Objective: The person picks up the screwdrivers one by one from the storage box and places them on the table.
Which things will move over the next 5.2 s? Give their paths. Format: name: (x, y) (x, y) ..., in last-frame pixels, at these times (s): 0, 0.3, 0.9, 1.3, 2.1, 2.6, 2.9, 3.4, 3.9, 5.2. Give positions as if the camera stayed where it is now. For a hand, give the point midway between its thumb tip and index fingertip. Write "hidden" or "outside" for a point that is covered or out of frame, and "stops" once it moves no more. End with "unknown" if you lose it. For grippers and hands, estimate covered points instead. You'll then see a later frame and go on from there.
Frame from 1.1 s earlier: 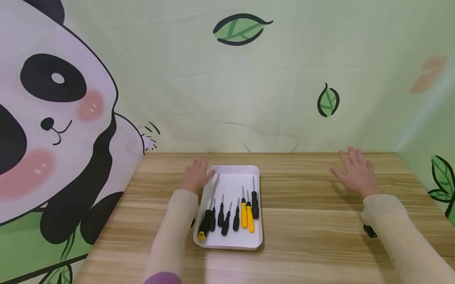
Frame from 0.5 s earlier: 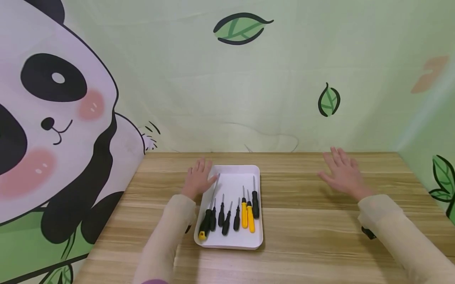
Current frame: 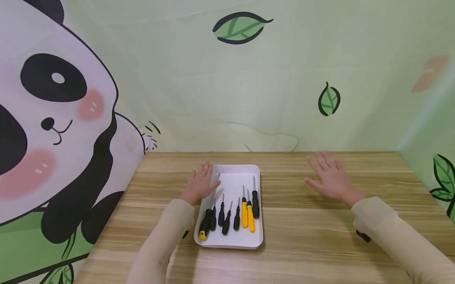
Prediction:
left hand: (214, 170) (216, 173) (215, 180) stops
right hand: (298, 166) (292, 169) (282, 179) (271, 187) (251, 194) (244, 196) (244, 196) (244, 193) (248, 194) (243, 195)

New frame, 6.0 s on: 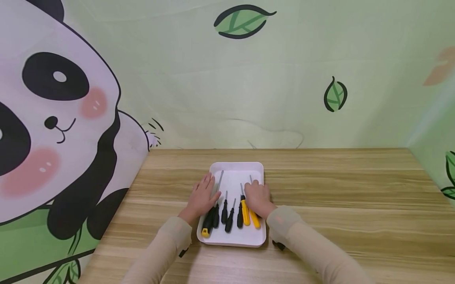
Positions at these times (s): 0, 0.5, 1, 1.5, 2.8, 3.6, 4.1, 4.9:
black-handled screwdriver: (256, 198) (255, 198) (254, 194) (254, 191) (267, 187) (277, 192) (280, 192) (283, 194)
yellow-handled screwdriver: (245, 207) (245, 207) (248, 207) (253, 207) stops
right hand: (245, 190) (244, 190) (244, 187) (245, 181) (260, 171) (270, 177) (272, 179) (274, 181)

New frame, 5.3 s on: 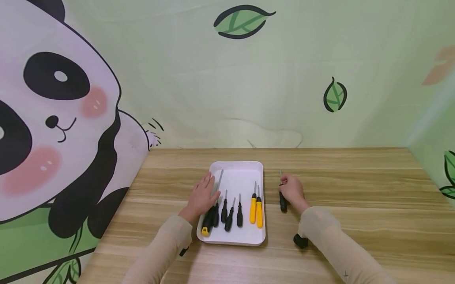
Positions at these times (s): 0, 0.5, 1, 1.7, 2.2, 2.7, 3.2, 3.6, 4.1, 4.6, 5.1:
right hand: (274, 181) (274, 183) (275, 182) (278, 175) (272, 175) (260, 179) (252, 185) (247, 189) (244, 192) (242, 197) (242, 198)

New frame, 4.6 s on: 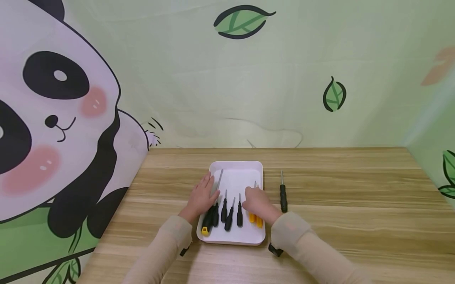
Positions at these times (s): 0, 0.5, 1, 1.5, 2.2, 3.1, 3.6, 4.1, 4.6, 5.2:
yellow-handled screwdriver: (253, 206) (253, 206) (253, 205) (251, 206) (248, 207) (246, 204) (246, 202) (249, 199) (256, 195) (272, 189)
right hand: (242, 197) (242, 197) (241, 198) (241, 198) (240, 201) (238, 192) (239, 191) (242, 187) (249, 185) (265, 178)

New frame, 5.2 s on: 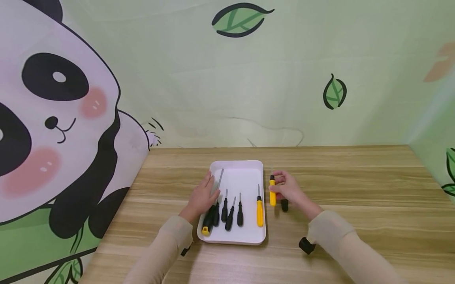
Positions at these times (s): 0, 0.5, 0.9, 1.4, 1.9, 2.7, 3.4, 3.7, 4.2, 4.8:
yellow-handled screwdriver: (272, 189) (285, 187) (291, 188) (294, 192) (293, 193) stops
right hand: (265, 177) (276, 176) (281, 177) (283, 180) (283, 183) (282, 184) (283, 183) (283, 184) (285, 183) (289, 175)

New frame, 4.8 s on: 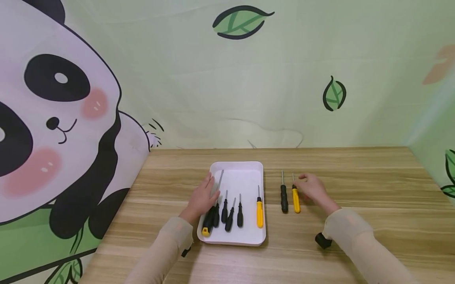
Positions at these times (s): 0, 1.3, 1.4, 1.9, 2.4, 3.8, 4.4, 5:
right hand: (289, 176) (267, 175) (265, 176) (253, 183) (241, 191) (238, 195) stops

